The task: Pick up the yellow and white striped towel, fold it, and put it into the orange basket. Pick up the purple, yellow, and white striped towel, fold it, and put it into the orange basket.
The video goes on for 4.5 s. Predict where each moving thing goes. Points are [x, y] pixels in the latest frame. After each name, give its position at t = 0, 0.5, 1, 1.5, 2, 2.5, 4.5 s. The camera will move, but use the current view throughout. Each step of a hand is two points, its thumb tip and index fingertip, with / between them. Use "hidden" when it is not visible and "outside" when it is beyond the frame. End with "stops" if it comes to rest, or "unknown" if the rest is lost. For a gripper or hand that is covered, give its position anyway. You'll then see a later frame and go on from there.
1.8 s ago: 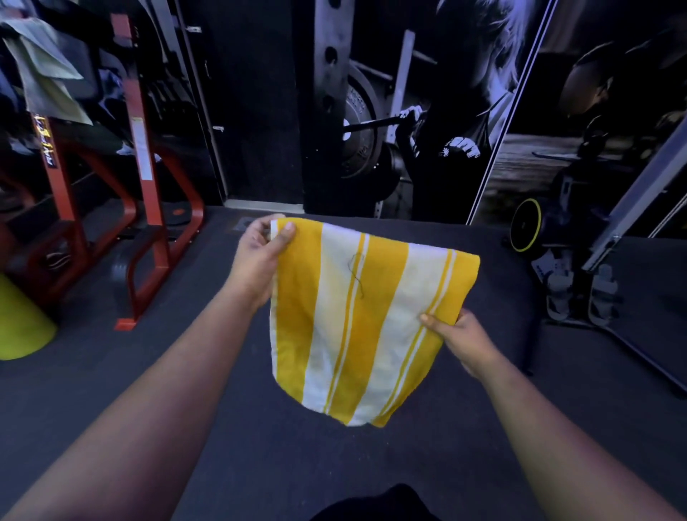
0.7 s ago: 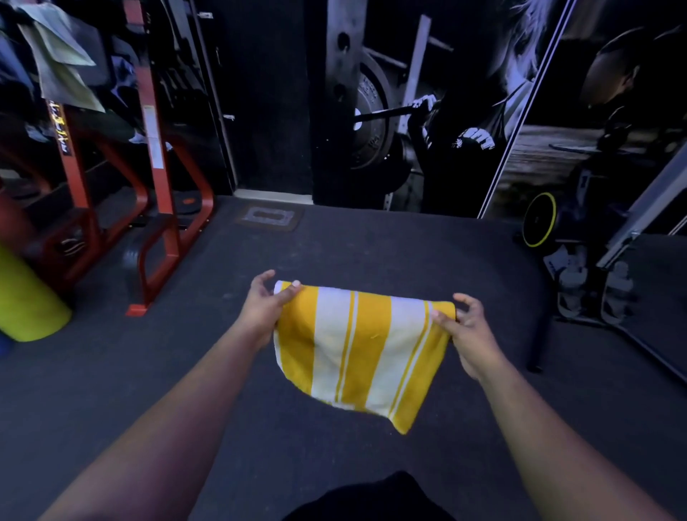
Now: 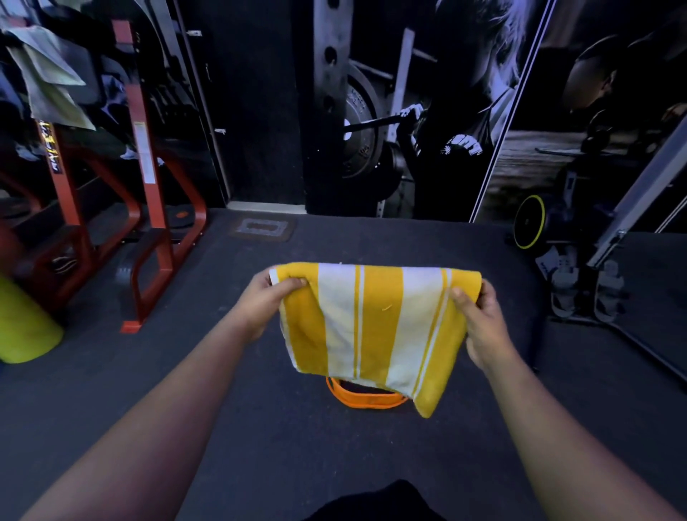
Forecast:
yellow and white striped towel: [375, 325] [395, 353] [405, 378] [382, 342] [373, 355] [371, 373] [373, 320]
left hand: [306, 278]/[304, 277] [331, 312]/[334, 315] [358, 333]/[355, 339] [346, 322]/[345, 333] [345, 343]/[344, 351] [350, 367]/[338, 360] [367, 344]/[345, 343]
right hand: [439, 299]/[448, 290] [467, 316]/[464, 317] [457, 348]/[455, 364] [423, 326]/[422, 334] [402, 343]/[405, 348] [394, 367]/[402, 358] [378, 343]/[381, 333]

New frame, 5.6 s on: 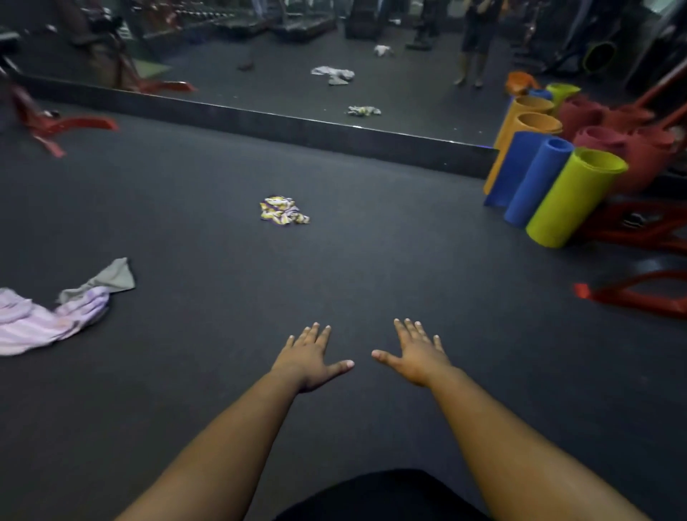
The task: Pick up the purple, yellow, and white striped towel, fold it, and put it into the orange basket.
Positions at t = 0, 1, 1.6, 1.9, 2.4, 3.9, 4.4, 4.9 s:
purple, yellow and white striped towel: [282, 211] [282, 211] [282, 211] [282, 211] [282, 211] [277, 172] [276, 138] [275, 158]
left hand: [347, 359]/[322, 319] [251, 202]/[237, 199] [231, 154]/[225, 158] [242, 141]/[234, 146] [251, 150]/[246, 154] [274, 161]/[271, 172] [262, 129]/[273, 135] [264, 127]/[294, 142]
right hand: [367, 347]/[393, 314] [265, 199]/[285, 193] [247, 157]/[268, 156] [257, 149]/[273, 148] [263, 150]/[277, 152] [286, 171]/[289, 179] [282, 140]/[280, 138] [282, 155]/[278, 160]

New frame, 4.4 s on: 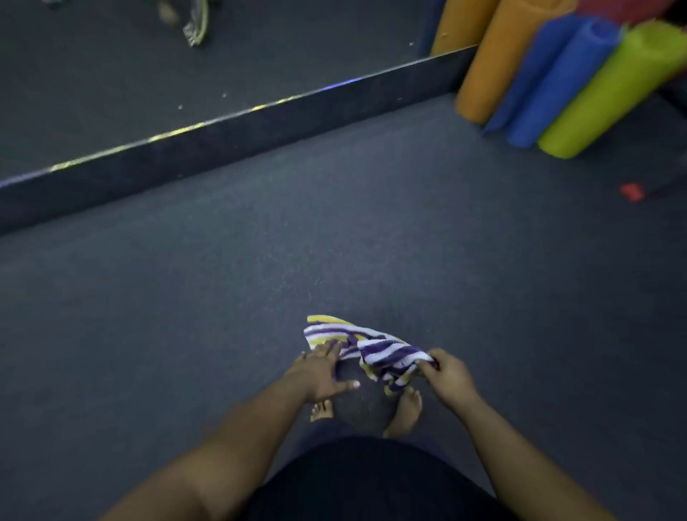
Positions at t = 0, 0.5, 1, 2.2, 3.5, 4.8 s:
purple, yellow and white striped towel: [370, 350] [613, 520] outside outside outside outside
left hand: [367, 384]/[343, 341] outside/[565, 413] outside outside outside outside
right hand: [425, 367]/[429, 373] outside outside outside outside outside

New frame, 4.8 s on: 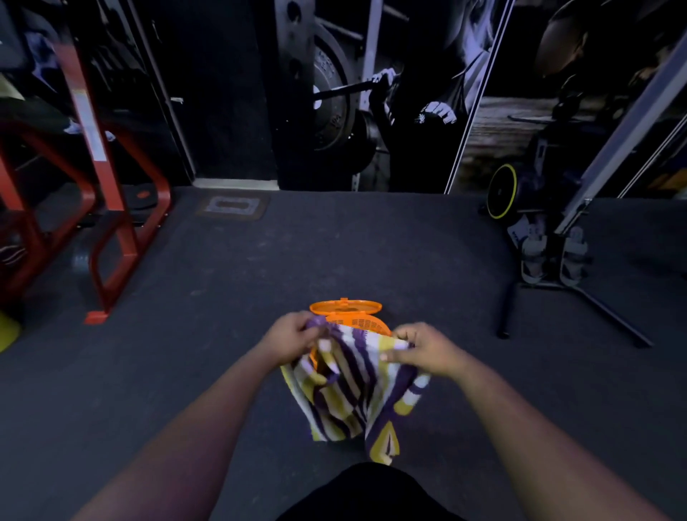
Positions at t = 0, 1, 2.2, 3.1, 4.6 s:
purple, yellow and white striped towel: [354, 381] [330, 393] [323, 361] [364, 326] [349, 340]
left hand: [320, 329]/[307, 337] [319, 330]/[328, 330] [257, 292]/[261, 296] [343, 306]/[331, 294] [334, 309]/[342, 302]
right hand: [382, 364]/[402, 364] [370, 345]/[362, 336] [412, 333]/[418, 330] [428, 237]/[435, 234] [392, 299]/[371, 305]

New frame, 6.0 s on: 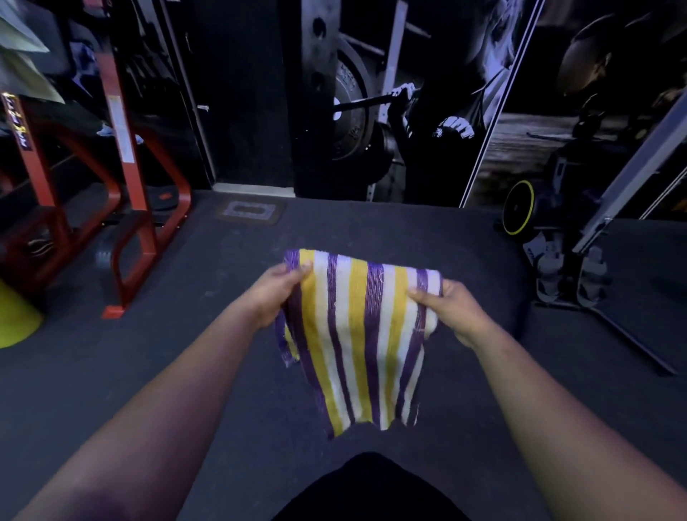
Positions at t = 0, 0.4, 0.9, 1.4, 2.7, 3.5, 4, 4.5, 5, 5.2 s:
purple, yellow and white striped towel: [360, 336] [361, 353] [364, 344] [359, 337] [360, 334] [356, 291] [347, 309] [362, 338] [362, 319] [363, 315]
left hand: [312, 272]/[316, 281] [315, 272]/[318, 275] [316, 258]/[289, 252] [307, 274]/[288, 264] [307, 290]/[301, 269] [294, 200]/[293, 204] [306, 256]/[314, 261] [312, 303]/[315, 306] [314, 294]/[308, 260] [314, 280]/[307, 276]
right hand: [410, 290]/[411, 292] [416, 287]/[409, 291] [423, 277]/[425, 280] [426, 289]/[437, 272] [431, 287]/[436, 270] [404, 294]/[405, 279] [405, 298]/[397, 296] [411, 298]/[410, 296] [424, 300]/[424, 271] [431, 292]/[429, 280]

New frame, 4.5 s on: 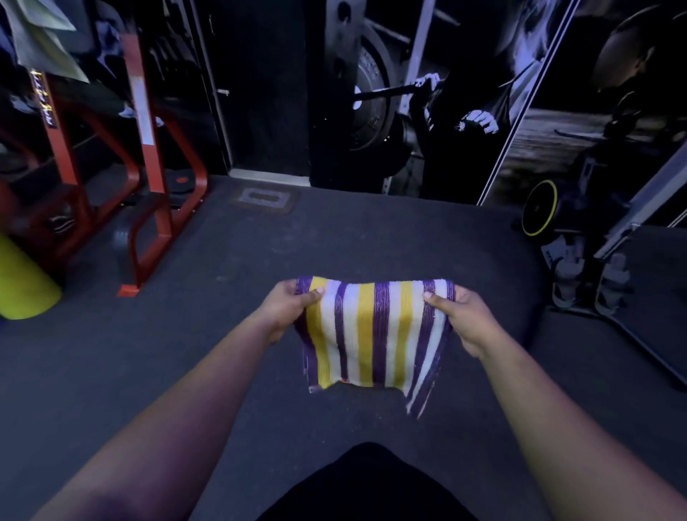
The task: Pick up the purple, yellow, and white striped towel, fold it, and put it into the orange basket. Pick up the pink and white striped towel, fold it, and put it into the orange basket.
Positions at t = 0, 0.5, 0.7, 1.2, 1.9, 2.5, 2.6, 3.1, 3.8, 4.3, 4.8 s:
purple, yellow and white striped towel: [371, 333] [372, 314] [373, 310] [384, 295] [387, 329] [370, 308] [367, 315] [363, 342] [362, 353] [362, 354] [363, 325]
left hand: [323, 294]/[325, 298] [325, 286]/[321, 251] [326, 272]/[319, 267] [362, 240]/[353, 248] [353, 301]/[346, 306] [346, 304]/[347, 307] [344, 314]/[344, 316] [341, 337]/[339, 339] [360, 359]/[352, 344] [360, 361]/[351, 347] [362, 339]/[348, 332]
right hand: [424, 296]/[423, 294] [438, 299]/[439, 269] [446, 291]/[445, 278] [438, 298]/[435, 291] [428, 316]/[435, 303] [393, 305]/[397, 309] [388, 311]/[393, 317] [387, 341]/[390, 342] [366, 359]/[372, 347] [365, 359]/[371, 347] [374, 342]/[380, 336]

